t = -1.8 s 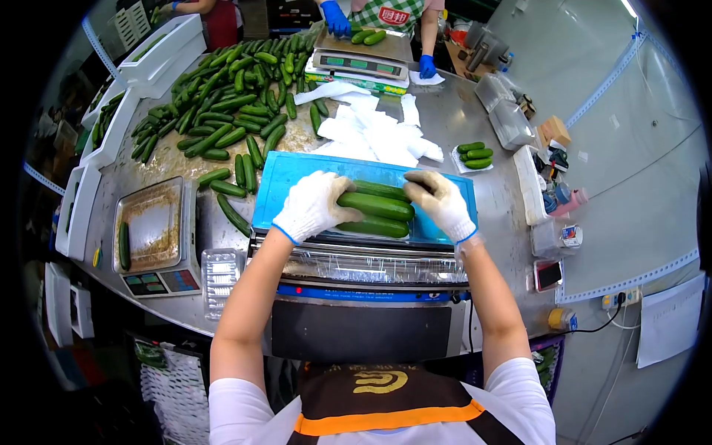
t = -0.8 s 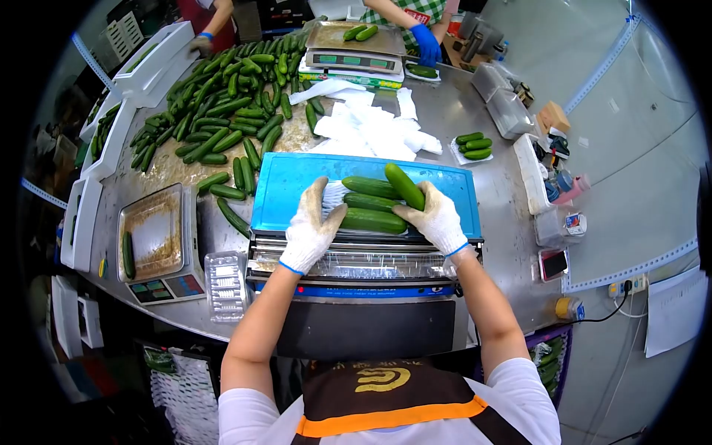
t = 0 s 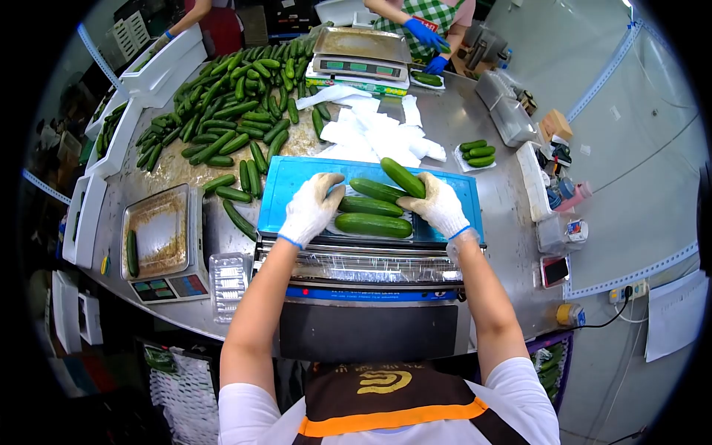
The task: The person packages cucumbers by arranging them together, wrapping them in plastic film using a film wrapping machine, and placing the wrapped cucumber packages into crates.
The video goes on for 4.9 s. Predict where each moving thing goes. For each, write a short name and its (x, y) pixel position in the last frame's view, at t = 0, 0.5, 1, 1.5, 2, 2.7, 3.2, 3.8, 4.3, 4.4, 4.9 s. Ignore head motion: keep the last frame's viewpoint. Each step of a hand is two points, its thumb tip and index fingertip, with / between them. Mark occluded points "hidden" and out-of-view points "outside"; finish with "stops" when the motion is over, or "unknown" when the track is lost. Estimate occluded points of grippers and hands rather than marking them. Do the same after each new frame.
tray of cucumbers: (372, 209) (375, 209) (374, 210) (379, 211) (383, 213) (383, 213) (383, 213) (387, 209) (389, 337) (384, 349) (374, 373)
single green cucumber: (403, 178) (410, 175) (373, 202) (380, 207) (384, 207) (384, 207) (384, 207) (388, 206) (392, 342) (387, 354) (374, 386)
clear plastic wrapping film: (367, 269) (367, 269) (367, 269) (367, 269) (367, 269) (386, 280) (382, 183) (383, 221) (396, 302) (391, 313) (380, 272)
left hand: (342, 191)/(337, 179) (350, 193)/(346, 182) (336, 179)/(335, 180) (356, 193)/(354, 180) (301, 203)/(282, 176) (317, 284)/(314, 295) (324, 134)/(330, 138) (369, 220)/(339, 192) (340, 332)/(330, 306) (343, 331)/(343, 319) (339, 344)/(349, 316)
right hand: (401, 201)/(414, 186) (405, 193)/(417, 170) (393, 201)/(391, 182) (402, 192)/(399, 181) (465, 213)/(470, 197) (476, 288)/(469, 274) (449, 151)/(437, 149) (410, 220)/(428, 208) (426, 349)/(428, 323) (419, 360)/(421, 333) (359, 339)/(345, 341)

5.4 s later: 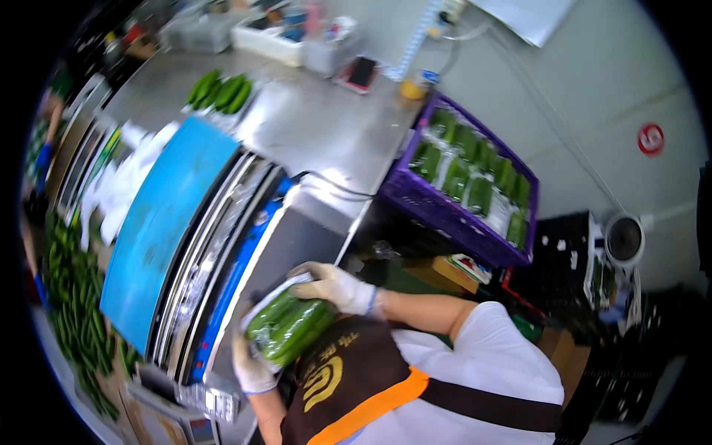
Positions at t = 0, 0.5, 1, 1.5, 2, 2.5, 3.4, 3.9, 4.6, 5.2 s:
tray of cucumbers: (287, 324) (340, 273) (512, 219) (499, 215) (502, 214) (506, 217) (506, 217) (506, 217) hidden hidden
film-wrapped cucumber pack: (478, 195) (478, 195) (478, 195) (478, 195) (478, 195) (479, 198) (495, 195) (425, 227) outside (281, 444)
left hand: (233, 335)/(247, 307) (299, 279)/(300, 261) (435, 244)/(427, 240) (434, 244)/(426, 241) (424, 245)/(417, 242) (418, 246)/(411, 243) (420, 244)/(415, 240) (446, 260)/(392, 233) outside outside
right hand: (293, 292)/(289, 278) (377, 310)/(364, 235) (515, 217)/(526, 210) (499, 215)/(514, 205) (500, 206)/(511, 196) (481, 193)/(494, 197) (501, 194)/(514, 195) (435, 256)/(452, 194) outside (344, 440)/(321, 435)

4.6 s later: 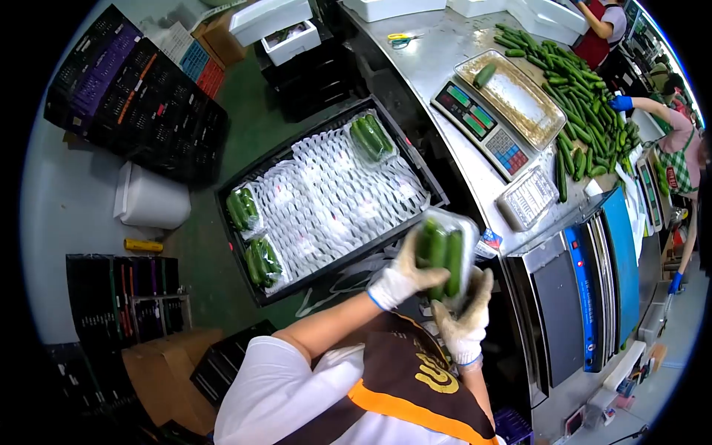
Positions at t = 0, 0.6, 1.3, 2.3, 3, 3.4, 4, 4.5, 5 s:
film-wrapped cucumber pack: (444, 258) (402, 183) (392, 175) hidden hidden hidden hidden hidden (439, 191)
tray of cucumbers: (620, 339) (620, 339) (620, 339) (620, 339) (618, 336) (585, 379) (562, 399) (576, 405) (636, 305)
left hand: (447, 278)/(421, 222) (412, 177)/(381, 187) (406, 169)/(404, 174) (596, 251)/(599, 228) (610, 284)/(612, 266) (610, 363)/(617, 361) (565, 395)/(579, 375) (583, 395)/(592, 381) (639, 292)/(648, 271)
right hand: (434, 305)/(488, 269) (447, 300)/(466, 283) (487, 346)/(497, 330) (595, 386)/(598, 382) (614, 343)/(624, 334) (580, 384)/(593, 379) (570, 406)/(568, 409) (584, 415)/(579, 414) (647, 314)/(641, 311)

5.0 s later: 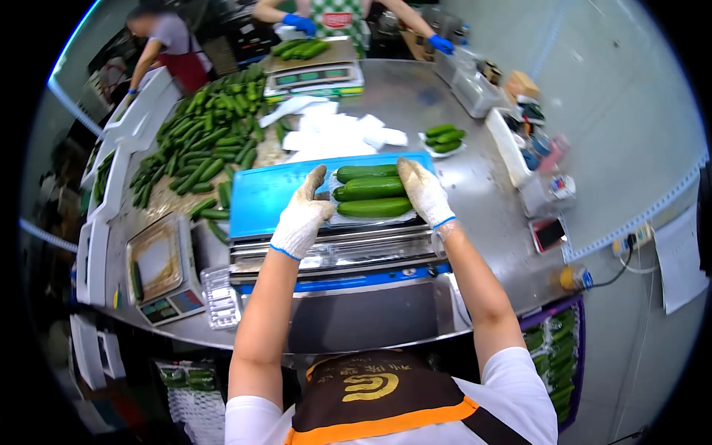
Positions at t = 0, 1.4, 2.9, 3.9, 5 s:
tray of cucumbers: (372, 192) (325, 197) stops
clear plastic wrapping film: (350, 253) (350, 253) (350, 253) (343, 255) (336, 211)
left hand: (329, 211)/(323, 167) (269, 194)/(271, 186) (303, 186)/(295, 172) (287, 250)/(277, 257) (314, 218)/(285, 185)
right hand: (401, 163)/(402, 164) (364, 168)/(370, 158) (347, 174)/(353, 165) (412, 238)/(434, 208) (358, 206)/(380, 189)

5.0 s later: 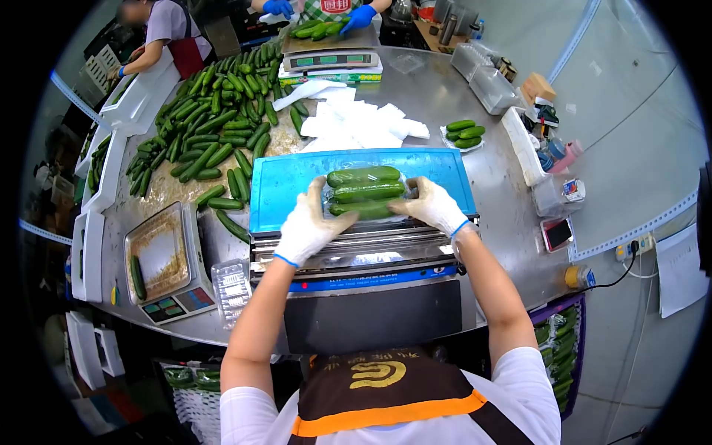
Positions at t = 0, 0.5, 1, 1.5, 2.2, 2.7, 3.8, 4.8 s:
tray of cucumbers: (366, 191) (379, 265) (386, 351) (405, 342) (496, 335) (546, 395) (536, 390) (539, 387)
clear plastic wrapping film: (366, 206) (377, 248) (384, 306) (370, 255) stops
left hand: (354, 216)/(318, 177) (346, 285)/(321, 256) (347, 329)/(355, 319) (367, 313)/(385, 314) (490, 342)/(489, 319) (512, 367)/(512, 360) (497, 363)/(498, 358) (495, 355)/(494, 349)
right hand: (396, 203)/(415, 185) (418, 262)/(420, 252) (403, 318)/(394, 323) (453, 323)/(428, 323) (514, 338)/(527, 328) (551, 389)/(556, 399) (537, 383)/(549, 382) (539, 376)/(550, 374)

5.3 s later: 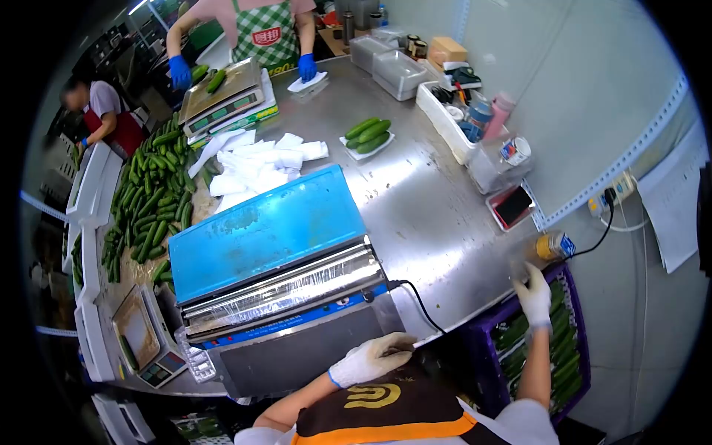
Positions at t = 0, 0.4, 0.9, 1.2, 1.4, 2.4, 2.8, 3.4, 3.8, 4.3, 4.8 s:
tray of cucumbers: (367, 137) (365, 138) (390, 168) (447, 255) (452, 271) (365, 221) (251, 244) (252, 238) (248, 243) (251, 243) (256, 240)
single green cucumber: hidden hidden hidden hidden hidden (362, 229) (237, 250) (235, 246) (232, 248) (265, 200) (256, 201)
left hand: (406, 356)/(413, 342) (354, 327)/(354, 313) (366, 322)/(365, 308) (423, 299)/(423, 287) (442, 283)/(424, 258) (350, 232)/(316, 204) (185, 240)/(209, 237) (220, 275)/(199, 242) (209, 267)/(200, 248) (218, 260)/(202, 242) (230, 261)/(206, 239)
right hand: (517, 283)/(527, 263) (386, 154)/(374, 126) (383, 177)/(371, 159) (437, 262)/(431, 237) (449, 286)/(454, 245) (401, 208)/(405, 190) (245, 234)/(265, 218) (247, 229)/(256, 207) (250, 256)/(242, 227) (272, 205)/(275, 200) (260, 203)/(265, 200)

